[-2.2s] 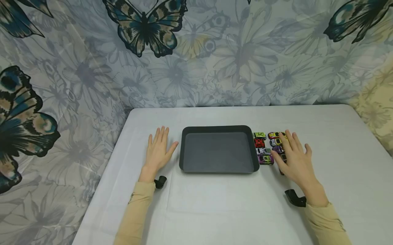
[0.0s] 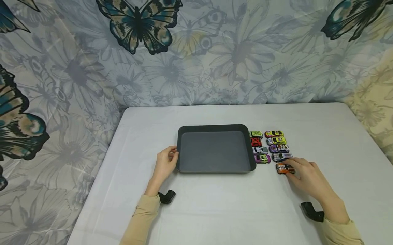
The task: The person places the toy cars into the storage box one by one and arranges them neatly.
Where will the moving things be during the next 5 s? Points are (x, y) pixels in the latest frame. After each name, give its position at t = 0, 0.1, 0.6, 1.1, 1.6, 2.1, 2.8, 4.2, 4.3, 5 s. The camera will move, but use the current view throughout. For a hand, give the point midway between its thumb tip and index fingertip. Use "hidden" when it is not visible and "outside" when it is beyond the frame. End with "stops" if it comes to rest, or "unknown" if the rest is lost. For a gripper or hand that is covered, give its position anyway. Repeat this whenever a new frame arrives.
orange and white toy car: (284, 168) (284, 168) (284, 168) (283, 165) (280, 157) (275, 149) (261, 142) (230, 137) (227, 137) (217, 134)
right hand: (291, 169) (292, 169) (292, 169) (292, 166) (290, 159) (283, 151) (269, 144) (235, 137) (232, 137) (222, 134)

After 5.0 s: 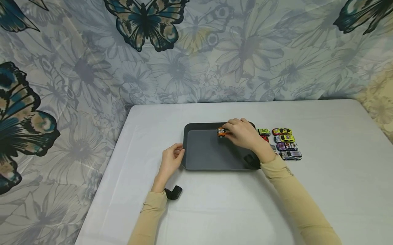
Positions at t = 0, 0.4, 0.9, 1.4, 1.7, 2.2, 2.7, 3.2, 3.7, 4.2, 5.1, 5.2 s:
orange and white toy car: (224, 132) (219, 131) (210, 132) (205, 131) (202, 131) (198, 131) (196, 132) stops
right hand: (229, 132) (223, 132) (215, 132) (210, 132) (207, 132) (202, 131) (200, 132) stops

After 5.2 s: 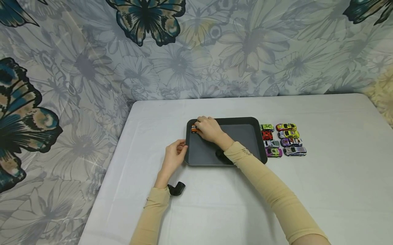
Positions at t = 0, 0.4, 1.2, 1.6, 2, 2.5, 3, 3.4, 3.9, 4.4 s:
right hand: (201, 128) (202, 127) (223, 119) (247, 117) (269, 124) (286, 136) (297, 146) (301, 150) (305, 152) (305, 152)

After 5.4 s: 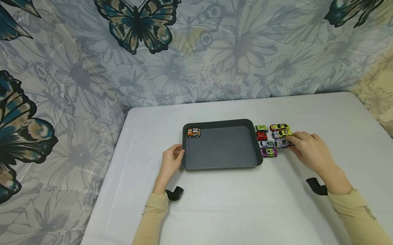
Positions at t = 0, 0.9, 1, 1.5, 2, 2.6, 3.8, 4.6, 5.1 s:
silver toy car: (285, 144) (258, 128) (253, 128) (234, 129) (220, 132) (207, 136) (195, 139) stops
right hand: (294, 144) (266, 128) (262, 128) (241, 129) (226, 133) (214, 136) (201, 139) stops

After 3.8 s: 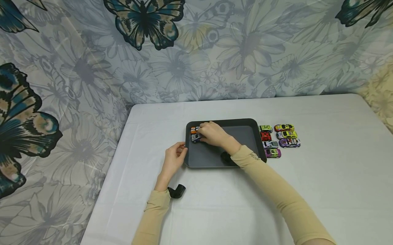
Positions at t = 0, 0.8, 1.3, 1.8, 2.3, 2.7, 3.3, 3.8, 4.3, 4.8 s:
right hand: (205, 138) (203, 139) (202, 139) (210, 135) (233, 131) (260, 130) (291, 138) (302, 142) stops

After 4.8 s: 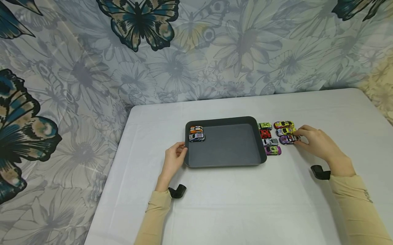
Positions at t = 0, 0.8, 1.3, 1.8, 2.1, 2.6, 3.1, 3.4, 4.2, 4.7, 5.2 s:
purple and white toy car: (290, 140) (291, 139) (287, 132) (273, 124) (265, 123) (246, 125) (229, 132) (223, 135) (209, 141) (202, 143) (198, 143)
right hand: (302, 139) (303, 139) (301, 132) (284, 125) (274, 123) (255, 125) (237, 132) (231, 135) (217, 142) (211, 143) (207, 144)

